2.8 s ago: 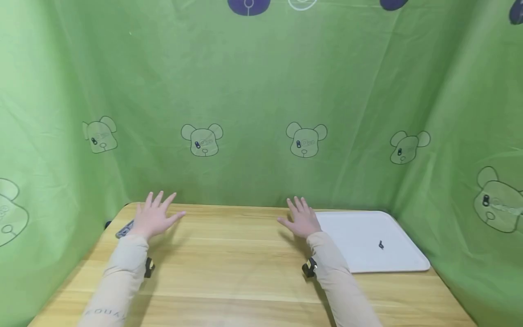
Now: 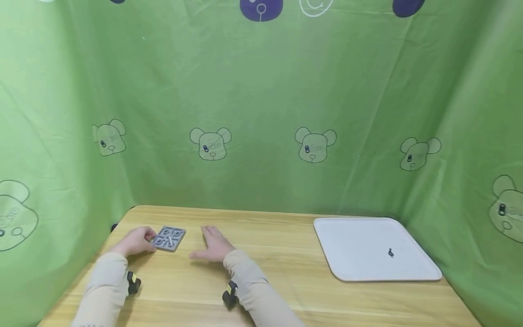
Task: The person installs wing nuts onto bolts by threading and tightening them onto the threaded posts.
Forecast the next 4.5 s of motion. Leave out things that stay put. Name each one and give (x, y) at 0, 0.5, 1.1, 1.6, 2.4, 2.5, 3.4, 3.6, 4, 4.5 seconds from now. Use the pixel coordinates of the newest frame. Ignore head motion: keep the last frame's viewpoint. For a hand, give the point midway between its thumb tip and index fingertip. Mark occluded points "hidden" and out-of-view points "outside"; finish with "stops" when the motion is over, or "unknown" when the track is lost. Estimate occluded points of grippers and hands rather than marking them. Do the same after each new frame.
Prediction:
gray square bolt base plate: (168, 239) (184, 240) (197, 241) (208, 242) (229, 248) (232, 249) (260, 262) (266, 266) (271, 270) (273, 272)
left hand: (170, 243) (185, 245) (199, 247) (210, 248) (232, 247) (236, 248) (263, 262) (268, 266) (274, 270) (276, 271)

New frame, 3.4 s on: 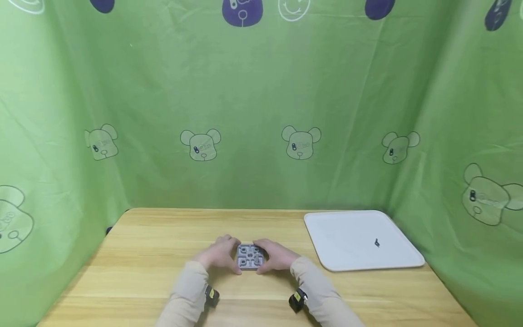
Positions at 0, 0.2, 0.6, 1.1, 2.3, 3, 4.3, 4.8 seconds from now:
gray square bolt base plate: (251, 256) (256, 260) (262, 264) stops
small black wing nut: (377, 243) (377, 243) (377, 243) (377, 243) (377, 243) (377, 242) (374, 237) (363, 224)
left hand: (255, 256) (260, 260) (265, 264) stops
right hand: (268, 255) (273, 258) (279, 262) (291, 257) (386, 228) (391, 241) (391, 238) (378, 225)

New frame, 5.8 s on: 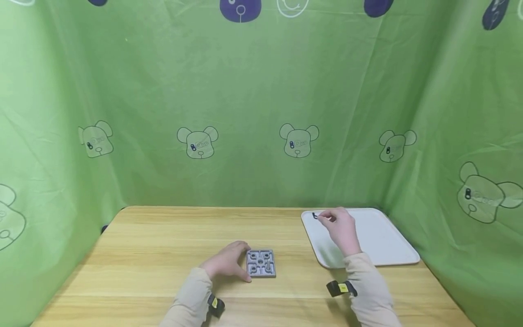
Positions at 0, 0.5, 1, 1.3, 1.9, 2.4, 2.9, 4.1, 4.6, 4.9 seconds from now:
small black wing nut: (315, 216) (291, 227) (272, 244) (267, 253) (267, 258) stops
right hand: (332, 215) (306, 226) (287, 241) (283, 249) (283, 256) (283, 257) (283, 258) (283, 260) (280, 247) (280, 250)

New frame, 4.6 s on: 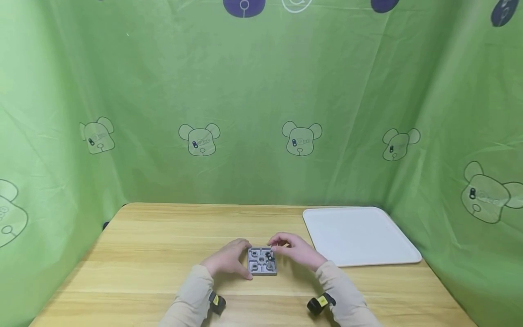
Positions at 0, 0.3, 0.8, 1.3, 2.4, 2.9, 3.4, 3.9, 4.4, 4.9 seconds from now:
right hand: (282, 246) (282, 248) (281, 253) (280, 254) (285, 251) (286, 256) (285, 258) (281, 257) stops

